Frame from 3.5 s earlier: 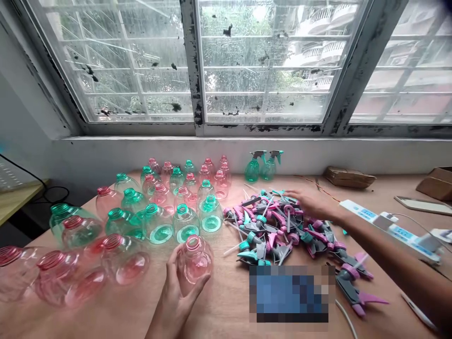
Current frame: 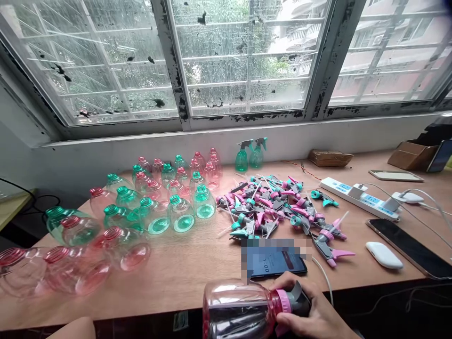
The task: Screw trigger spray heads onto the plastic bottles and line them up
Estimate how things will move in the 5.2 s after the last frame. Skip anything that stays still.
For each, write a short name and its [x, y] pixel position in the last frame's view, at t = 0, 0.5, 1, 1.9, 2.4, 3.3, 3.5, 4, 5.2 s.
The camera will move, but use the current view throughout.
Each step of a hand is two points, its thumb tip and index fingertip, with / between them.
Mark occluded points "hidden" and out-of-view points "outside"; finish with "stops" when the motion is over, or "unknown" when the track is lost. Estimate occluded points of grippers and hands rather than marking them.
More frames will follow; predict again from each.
clear pink plastic bottle: [238, 310] [242, 303] [250, 275] [241, 274] [240, 275] [244, 280] [245, 282] [245, 281] [244, 278]
pink and grey trigger spray head: [293, 302] [298, 296] [308, 294] [292, 282] [292, 282] stops
right hand: [275, 323]/[271, 301] [282, 315]/[274, 294] [284, 295]/[285, 276] [273, 293]/[270, 276] [275, 289]/[271, 276] [276, 292]/[273, 279] [278, 289]/[274, 277] [277, 287]/[274, 272] [276, 287]/[272, 274]

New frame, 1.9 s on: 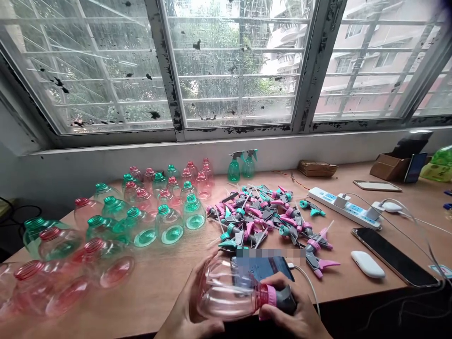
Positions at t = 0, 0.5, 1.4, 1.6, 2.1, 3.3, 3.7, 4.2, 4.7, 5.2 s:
clear pink plastic bottle: [228, 290] [227, 291] [231, 296] [232, 299] [232, 298] [232, 295] [230, 293] [231, 291] [230, 296] [231, 296]
left hand: [215, 326]/[211, 256] [215, 318]/[207, 261] [211, 325]/[208, 265] outside/[214, 265] [209, 330]/[211, 265] [209, 324]/[210, 264] [211, 318]/[211, 261] [213, 320]/[208, 258] outside/[212, 259] [215, 336]/[209, 260]

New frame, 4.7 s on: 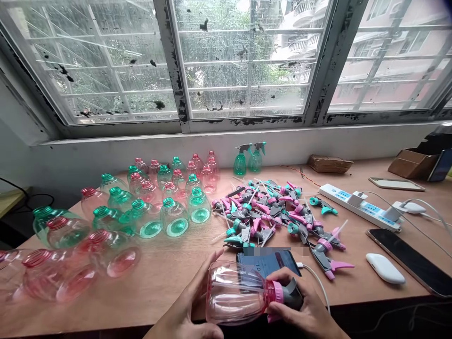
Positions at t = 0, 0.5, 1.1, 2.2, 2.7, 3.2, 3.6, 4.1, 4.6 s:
left hand: [219, 337]/[218, 254] [219, 331]/[214, 255] [218, 322]/[214, 254] [218, 327]/[219, 259] [218, 314]/[214, 254] [218, 327]/[214, 254] [217, 326]/[212, 252] [218, 327]/[215, 253] [216, 320]/[216, 258]

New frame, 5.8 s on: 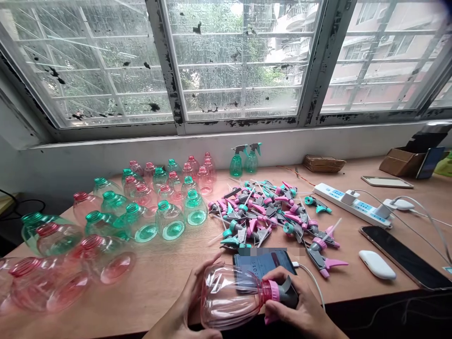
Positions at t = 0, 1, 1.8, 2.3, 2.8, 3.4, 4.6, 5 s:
left hand: outside/[214, 261] [215, 322]/[213, 258] [213, 324]/[214, 259] [214, 314]/[211, 256] [216, 322]/[212, 258] outside/[215, 259] [217, 335]/[212, 258] [216, 336]/[213, 258]

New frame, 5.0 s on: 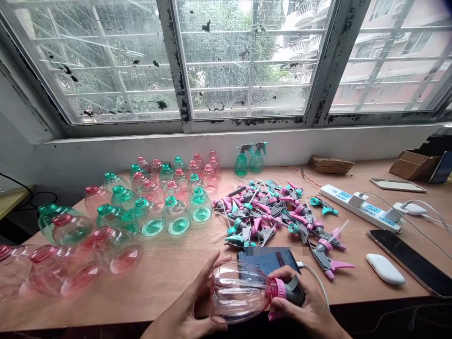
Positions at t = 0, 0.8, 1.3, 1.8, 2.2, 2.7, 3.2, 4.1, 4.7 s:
clear pink plastic bottle: [239, 290] [239, 290] [237, 288] [238, 286] [240, 298] [235, 296] [220, 276] [225, 162] [227, 163]
pink and grey trigger spray head: [290, 291] [289, 291] [289, 292] [289, 290] [291, 297] [283, 288] [276, 278] [230, 148] [228, 149]
left hand: [221, 328]/[218, 254] [219, 322]/[221, 257] [216, 313]/[220, 258] [218, 322]/[219, 257] outside/[217, 268] [215, 304]/[218, 256] [189, 293]/[200, 249] [209, 285]/[219, 255] [207, 272]/[203, 240]
right hand: [271, 300]/[269, 285] [270, 302]/[266, 285] [270, 300]/[267, 289] [269, 300]/[267, 290] [277, 300]/[274, 303] unknown

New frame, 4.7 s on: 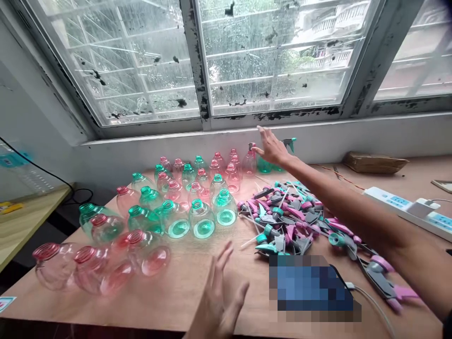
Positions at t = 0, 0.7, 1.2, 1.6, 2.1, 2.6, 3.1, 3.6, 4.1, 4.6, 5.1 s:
clear green plastic bottle: [201, 219] [209, 234] [225, 256] [236, 262] [269, 299] [268, 277] [270, 288] [274, 293] [277, 300] [272, 284] [277, 296]
teal and grey trigger spray head: [344, 245] [350, 251] [382, 257] [400, 309] outside [345, 328] [349, 318] [346, 320] [347, 316] [346, 316] [352, 319]
left hand: [241, 282]/[235, 247] [221, 233]/[208, 209] [235, 267]/[217, 242] [232, 271]/[234, 246] outside/[250, 275] [264, 298]/[246, 248] [269, 323]/[247, 248] [266, 334]/[250, 255] [271, 338]/[251, 255] [262, 313]/[250, 251] [268, 333]/[252, 256]
right hand: [253, 149]/[256, 129] [343, 255]/[331, 239] [372, 257]/[362, 241] [387, 282]/[367, 284] [335, 331]/[314, 304] [315, 316]/[312, 297] [318, 316]/[314, 294] [316, 322]/[313, 296] [317, 314]/[313, 293] [317, 316]/[312, 293] [321, 318]/[313, 296]

